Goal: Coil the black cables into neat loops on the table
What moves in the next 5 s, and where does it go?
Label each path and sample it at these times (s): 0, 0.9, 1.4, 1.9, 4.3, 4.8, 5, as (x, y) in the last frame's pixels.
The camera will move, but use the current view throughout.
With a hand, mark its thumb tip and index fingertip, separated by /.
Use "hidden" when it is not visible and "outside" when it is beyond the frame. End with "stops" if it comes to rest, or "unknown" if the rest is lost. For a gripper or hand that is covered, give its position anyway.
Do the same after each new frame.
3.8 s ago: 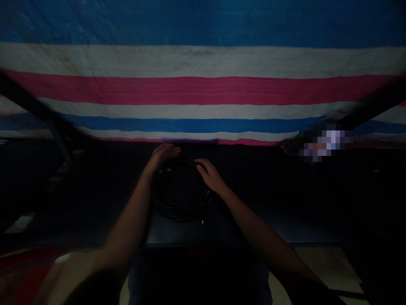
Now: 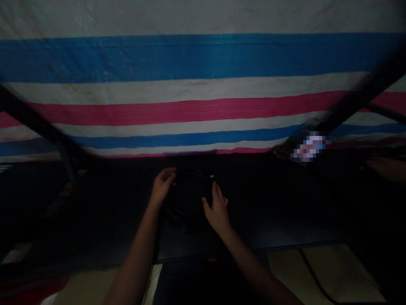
left hand: (177, 173)/(175, 170) (173, 174)/(172, 170) (176, 176)/(175, 169) (168, 171)/(168, 168) (161, 165)/(163, 169) (165, 171)/(163, 174) (166, 174)/(163, 175)
right hand: (205, 197)/(212, 181) (212, 188)/(211, 181) (208, 188)/(213, 174) (201, 189)/(205, 173) (209, 180)/(210, 171) (205, 189)/(211, 173) (208, 191)/(213, 177)

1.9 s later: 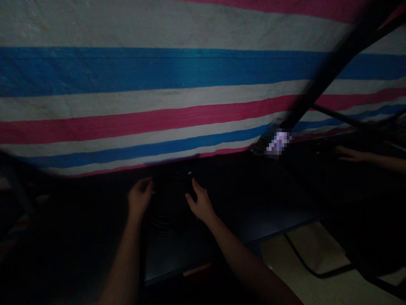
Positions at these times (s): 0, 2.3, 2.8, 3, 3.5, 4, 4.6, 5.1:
black cable: (169, 203) (171, 210) (170, 209) (172, 211) stops
left hand: (152, 183)/(151, 179) (140, 179)/(144, 183) (147, 183)/(145, 186) (148, 186)/(146, 187) (150, 189)/(148, 185) (151, 194)/(148, 188) (149, 189)/(147, 184) (153, 198)/(152, 192)
right hand: (188, 195)/(191, 178) (193, 186)/(194, 177) (192, 195)/(196, 178) (195, 197)/(198, 182) (191, 202)/(192, 182) (189, 201)/(191, 182) (190, 201)/(193, 182) (195, 199)/(195, 182)

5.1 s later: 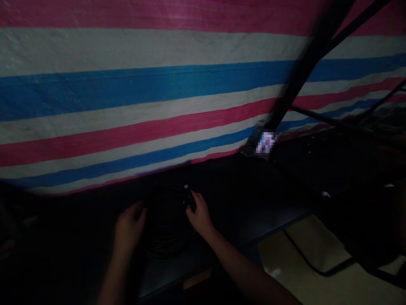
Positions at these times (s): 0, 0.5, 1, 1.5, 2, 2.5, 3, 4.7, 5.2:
black cable: (167, 221) (168, 221) (166, 224) (173, 236) (200, 250) (223, 266) (214, 259) (244, 282) (237, 285)
left hand: (146, 209)/(144, 203) (147, 210)/(144, 204) (145, 205)/(142, 191) (144, 208)/(146, 202) (155, 229)/(169, 226) (192, 252)/(192, 243) (173, 265)/(174, 261) unknown
right hand: (189, 206)/(187, 189) (189, 202)/(185, 187) (180, 203)/(173, 202) (188, 201)/(184, 201) (195, 234)/(191, 238) (208, 257)/(211, 271) (219, 251)/(230, 264) (243, 277)/(243, 290) (236, 288)/(239, 298)

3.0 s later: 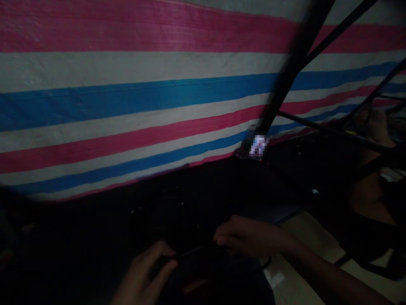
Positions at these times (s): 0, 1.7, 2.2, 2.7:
black cable: (213, 252) (241, 276) (233, 275) (229, 259)
right hand: (216, 245)/(227, 256) (240, 270)/(241, 283) (233, 278)/(236, 287) (232, 259)/(228, 268)

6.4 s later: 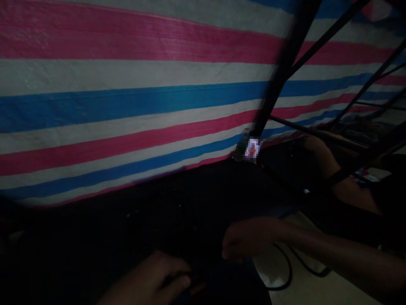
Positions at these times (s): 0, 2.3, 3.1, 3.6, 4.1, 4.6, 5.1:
black cable: (235, 264) (211, 260) (211, 261) (204, 239) (200, 206) (193, 227) (191, 226)
right hand: (224, 259)/(239, 264) (233, 253)/(246, 253) (230, 252)/(239, 261) (236, 224)/(242, 229) (259, 173)/(256, 175) (206, 217)/(206, 219) (210, 226)/(203, 228)

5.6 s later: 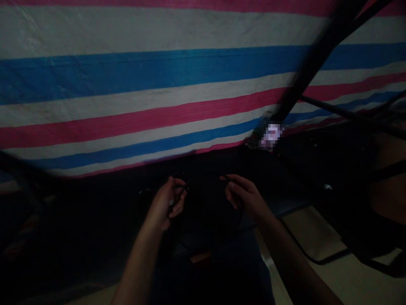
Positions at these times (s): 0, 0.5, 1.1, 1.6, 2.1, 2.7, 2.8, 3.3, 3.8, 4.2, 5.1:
black cable: (206, 208) (202, 214) (203, 224) (204, 205) (203, 211) (207, 162) (203, 165) (199, 197) (210, 170) (194, 179) (187, 186)
left hand: (176, 174)/(183, 183) (185, 168)/(201, 180) (196, 169)/(202, 175) (186, 184)/(189, 190) (201, 179)/(202, 187) (192, 208)/(199, 204) (186, 201)/(194, 200) (172, 177)/(178, 184) (182, 215)/(184, 215) (162, 196)/(186, 190) (165, 181)/(162, 182)
right hand: (227, 182)/(219, 178) (206, 196)/(198, 182) (190, 214)/(191, 212) (217, 161)/(226, 168) (210, 181)/(205, 192) (240, 143)/(234, 152) (237, 144)/(233, 154) (222, 180)/(224, 193) (246, 151)/(242, 165) (224, 170)/(219, 184) (213, 194)/(210, 203)

